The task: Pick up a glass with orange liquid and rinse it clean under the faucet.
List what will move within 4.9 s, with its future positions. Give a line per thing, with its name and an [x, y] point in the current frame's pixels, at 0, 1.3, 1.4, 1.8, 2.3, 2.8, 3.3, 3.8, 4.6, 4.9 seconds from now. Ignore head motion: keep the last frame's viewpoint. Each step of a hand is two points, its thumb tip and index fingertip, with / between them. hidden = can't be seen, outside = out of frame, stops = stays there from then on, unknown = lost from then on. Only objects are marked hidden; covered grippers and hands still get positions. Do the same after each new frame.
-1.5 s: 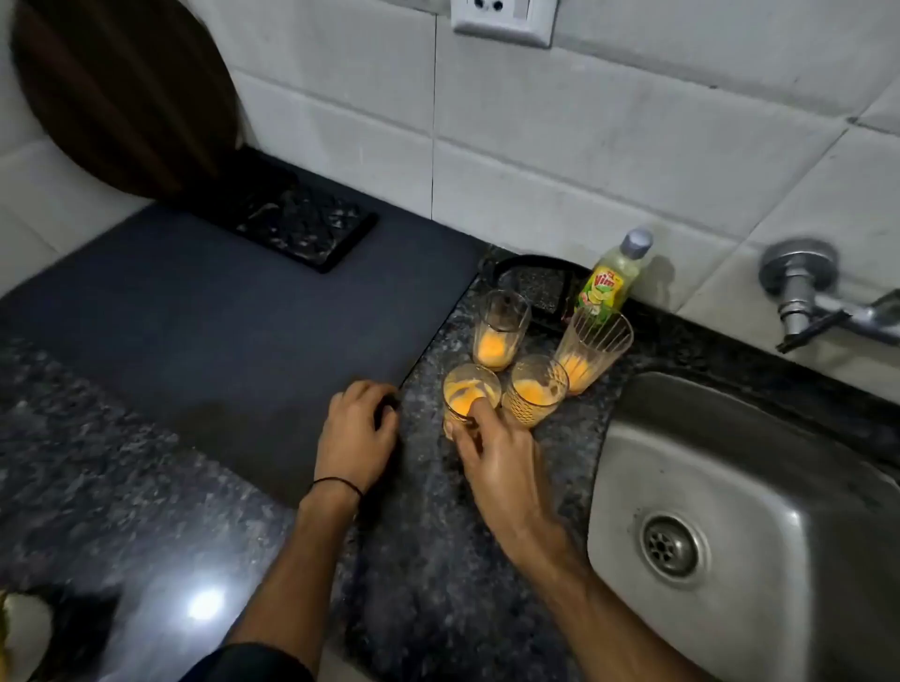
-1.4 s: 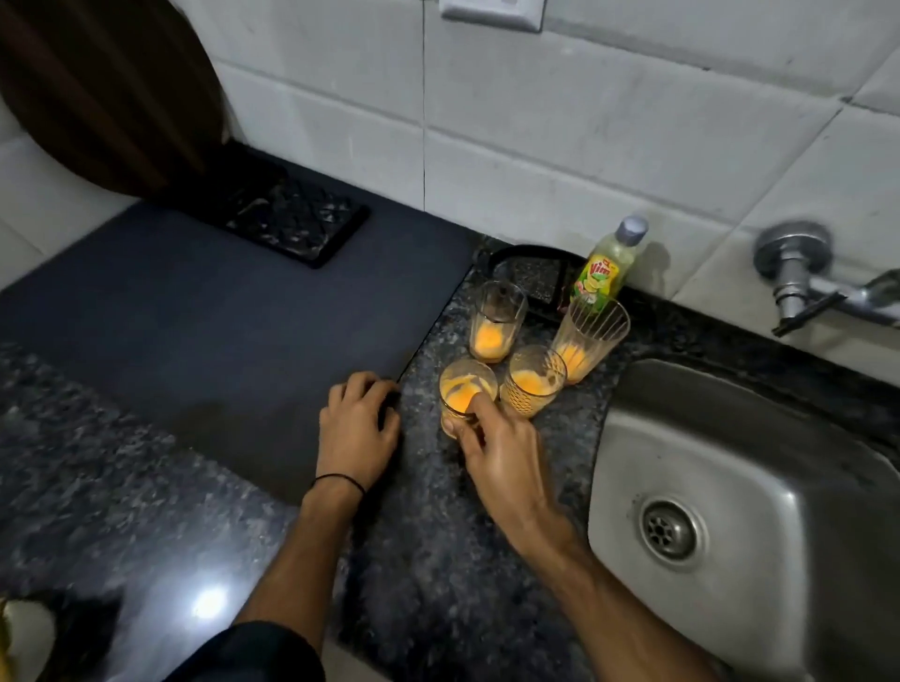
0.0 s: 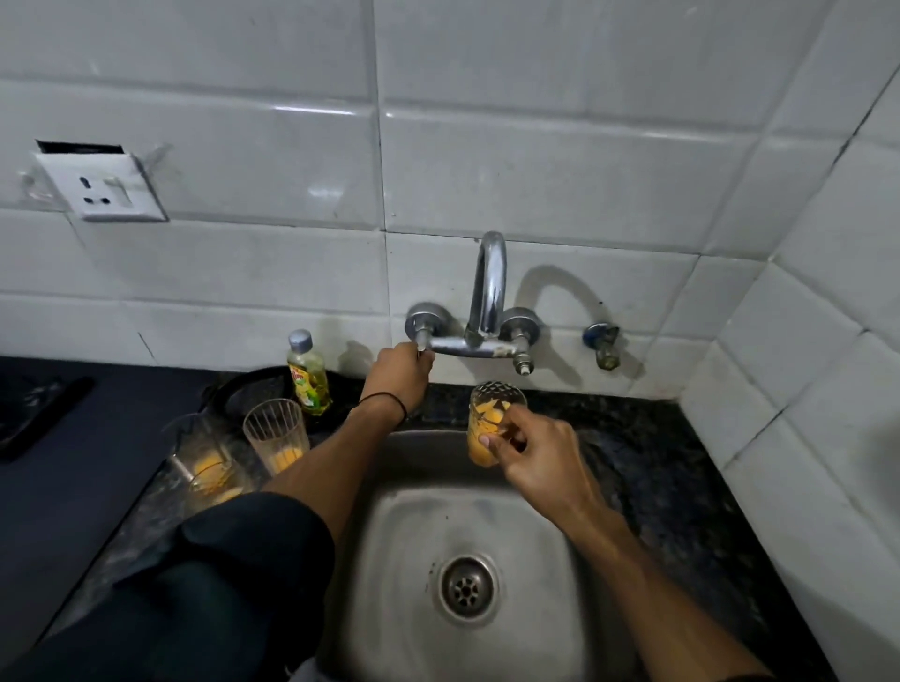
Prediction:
patterned clear drinking glass: [492, 423] [486, 411] [485, 424] [475, 423] [464, 434] [453, 429] [462, 431] [480, 430] [476, 436] [448, 444]
left hand: [427, 347]/[418, 368] [489, 432]/[478, 419] [507, 453]/[489, 420] [494, 449]/[471, 419] [481, 471]/[478, 437] [463, 475]/[467, 447] [473, 471]/[465, 438] [494, 462]/[473, 413] [488, 473]/[475, 436] [462, 483]/[469, 460]
right hand: [485, 438]/[503, 436] [461, 404]/[467, 421] [458, 416]/[469, 435] [452, 427]/[451, 437] [454, 418]/[454, 433] [445, 443]/[449, 462] [437, 426]/[444, 441] [440, 391]/[450, 414] [448, 398]/[454, 426] [444, 434]/[446, 456]

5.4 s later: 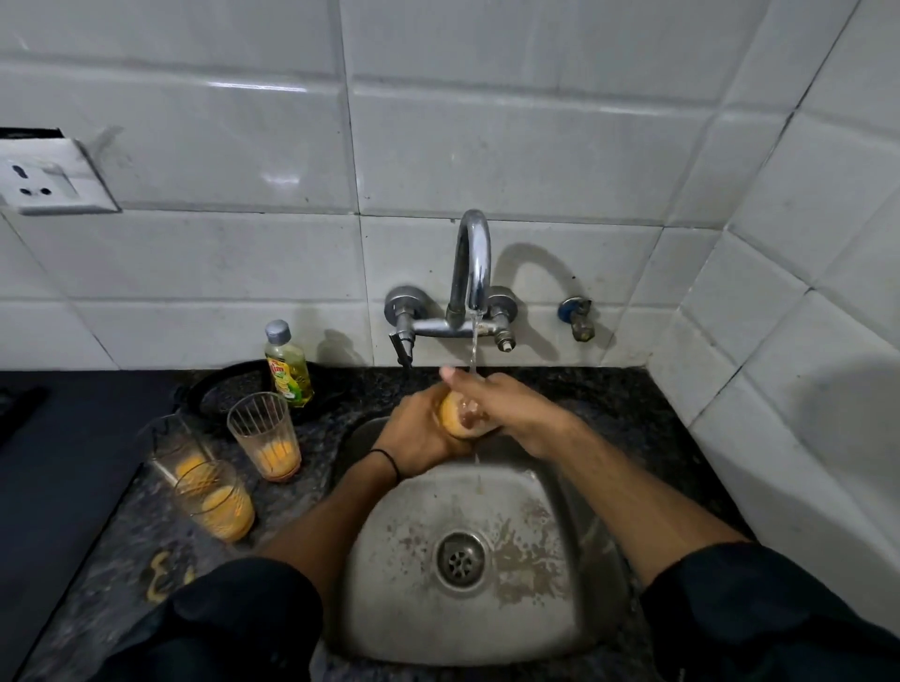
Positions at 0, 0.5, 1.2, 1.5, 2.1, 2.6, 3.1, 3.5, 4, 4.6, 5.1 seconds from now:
patterned clear drinking glass: [463, 413] [467, 423] [431, 449] [446, 446] [471, 429] [469, 434] [452, 432] [456, 434] [450, 447] [465, 414] [468, 411]
left hand: [475, 446]/[469, 400] [487, 457]/[486, 408] [465, 463]/[457, 431] [476, 463]/[468, 436] [498, 393]/[486, 389] [490, 466]/[475, 444] [480, 447]/[466, 433] [482, 460]/[464, 431] [476, 479]/[466, 460] [489, 421]/[468, 388] [455, 359]/[473, 392]
right hand: [437, 377]/[441, 408] [455, 380]/[457, 408] [429, 398]/[429, 427] [434, 392]/[442, 427] [469, 401]/[456, 420] [448, 394]/[456, 430] [428, 406]/[444, 421] [441, 430]/[446, 440] [451, 429]/[449, 443] [489, 398]/[476, 406] [480, 394]/[462, 425]

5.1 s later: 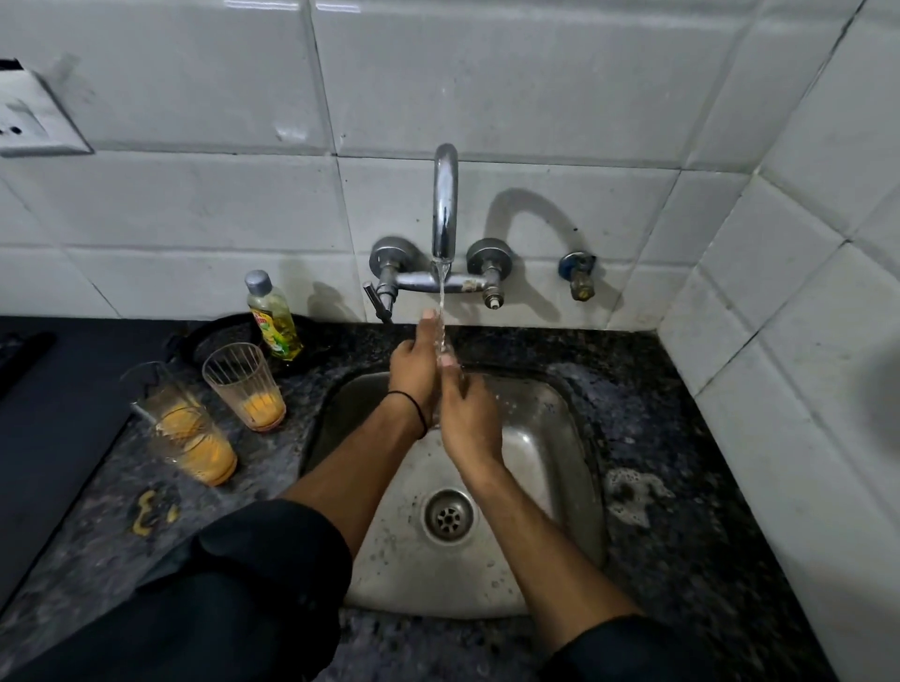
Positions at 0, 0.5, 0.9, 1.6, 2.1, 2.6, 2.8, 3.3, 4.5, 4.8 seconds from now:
patterned clear drinking glass: [442, 368] [430, 374] [439, 386] [446, 410] [465, 402] [460, 398] [456, 389] [474, 400] [466, 392] [466, 391]
left hand: [430, 314]/[449, 350] [402, 349]/[453, 362] [423, 374]/[456, 377] [427, 385]/[450, 397] [463, 401]/[467, 406] [470, 414]/[490, 404] [470, 395]/[481, 390] [487, 427]/[494, 417] [472, 392]/[479, 395] [465, 415]/[473, 411]
right hand: [452, 351]/[437, 383] [424, 368]/[433, 342] [449, 343]/[459, 345] [464, 382]/[455, 398] [496, 389]/[484, 399] [477, 377]/[468, 396] [489, 369]/[475, 386] [490, 386]/[472, 394] [477, 376]/[457, 379] [473, 369]/[455, 384]

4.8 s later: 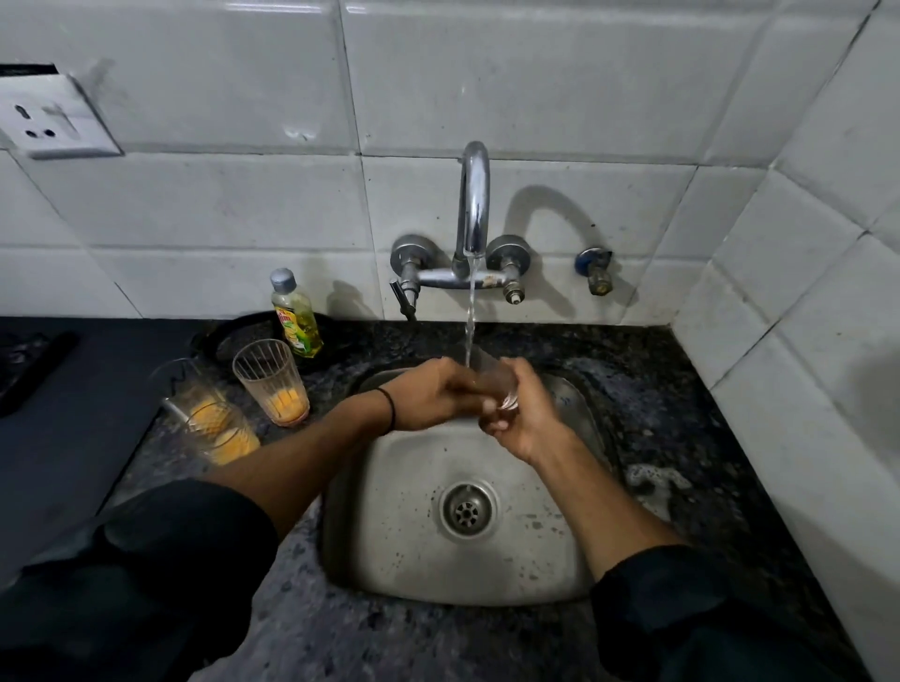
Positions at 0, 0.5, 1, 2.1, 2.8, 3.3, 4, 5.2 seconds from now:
patterned clear drinking glass: [492, 384] [486, 380] [478, 394] [454, 380] [492, 382] [485, 371] [460, 371] [462, 381]
left hand: [495, 406]/[501, 402] [485, 365]/[496, 378] [484, 416]/[496, 417] [457, 383]/[461, 383] [489, 384]/[480, 346] [500, 362]/[500, 383] [458, 359]/[472, 362] [406, 298]/[400, 285]
right hand: [498, 362]/[480, 377] [501, 357]/[482, 357] [493, 370]/[473, 393] [424, 386]/[448, 344] [514, 382]/[490, 383] [501, 360]/[476, 368] [478, 343]/[455, 363] [441, 392]/[465, 355]

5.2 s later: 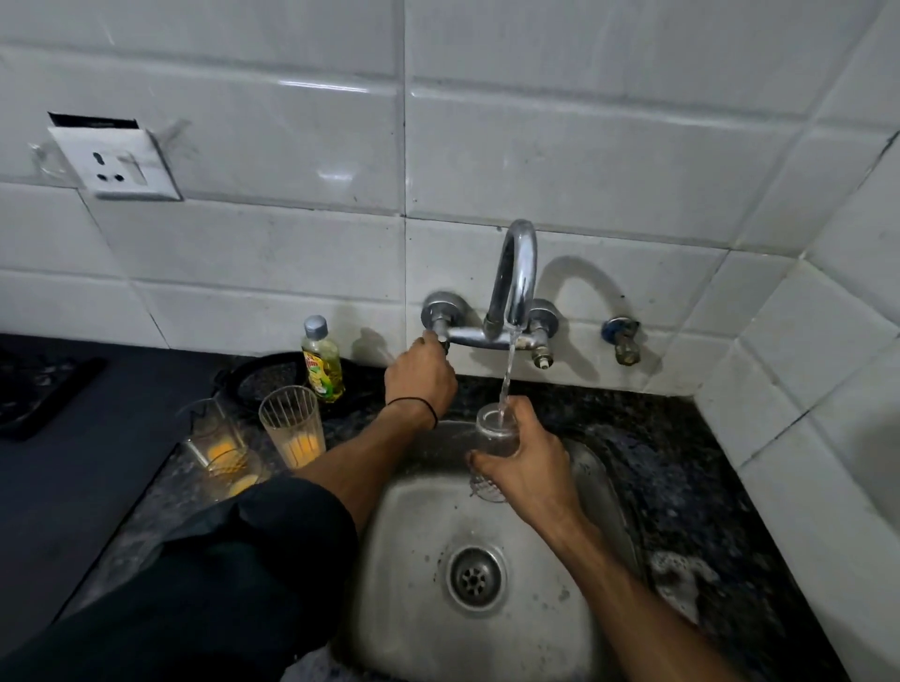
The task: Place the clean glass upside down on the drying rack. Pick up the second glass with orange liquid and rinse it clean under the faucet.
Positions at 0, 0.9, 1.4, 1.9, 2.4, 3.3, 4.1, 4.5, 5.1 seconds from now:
patterned clear drinking glass: [494, 451] [435, 519] [147, 496] outside outside outside stops
patterned clear drinking glass: [236, 478] [236, 478] [236, 478] [236, 478] [236, 478] [236, 478] [236, 478] [251, 485] [340, 509]
left hand: [437, 356]/[431, 342] [335, 541]/[358, 529] outside/[17, 574] outside outside outside [157, 504]/[160, 475] [161, 510]/[164, 474] [190, 521]/[220, 496]
right hand: [468, 458]/[494, 422] [407, 510]/[427, 500] [78, 498]/[131, 461] outside outside outside/[5, 326] [234, 438]/[243, 417] [195, 503]/[257, 451] [301, 521]/[341, 484]

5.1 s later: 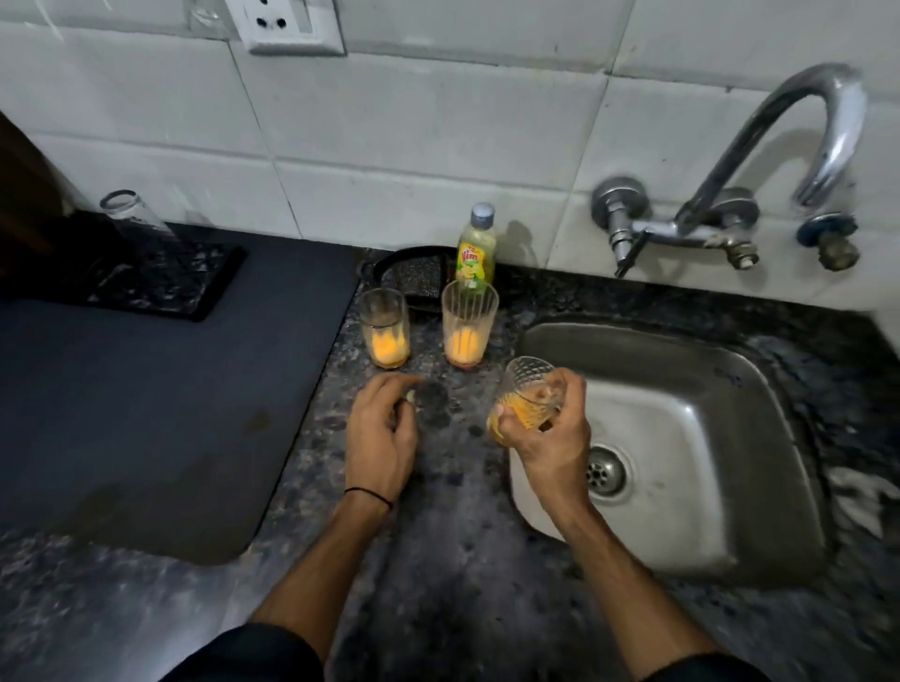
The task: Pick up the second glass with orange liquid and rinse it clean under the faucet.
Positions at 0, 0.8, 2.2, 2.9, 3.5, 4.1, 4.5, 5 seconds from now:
patterned clear drinking glass: [525, 402] [704, 331] [668, 311] [691, 314] [671, 324] [667, 344] [665, 352] [662, 357]
faucet lever handle: [630, 256] [642, 241] [644, 255] stops
left hand: [401, 403]/[423, 382] [643, 230]/[629, 272] [734, 335]/[687, 312] [748, 365]/[723, 317] [713, 366]/[702, 336] [727, 374]/[704, 337] [732, 385]/[700, 355] [715, 398]/[701, 354]
right hand: [500, 411]/[543, 379] [718, 343]/[770, 305] [692, 283]/[709, 307] [724, 332]/[726, 351] [701, 314]/[699, 336] [674, 312]/[684, 345] [670, 323]/[677, 358] [671, 327]/[667, 346]

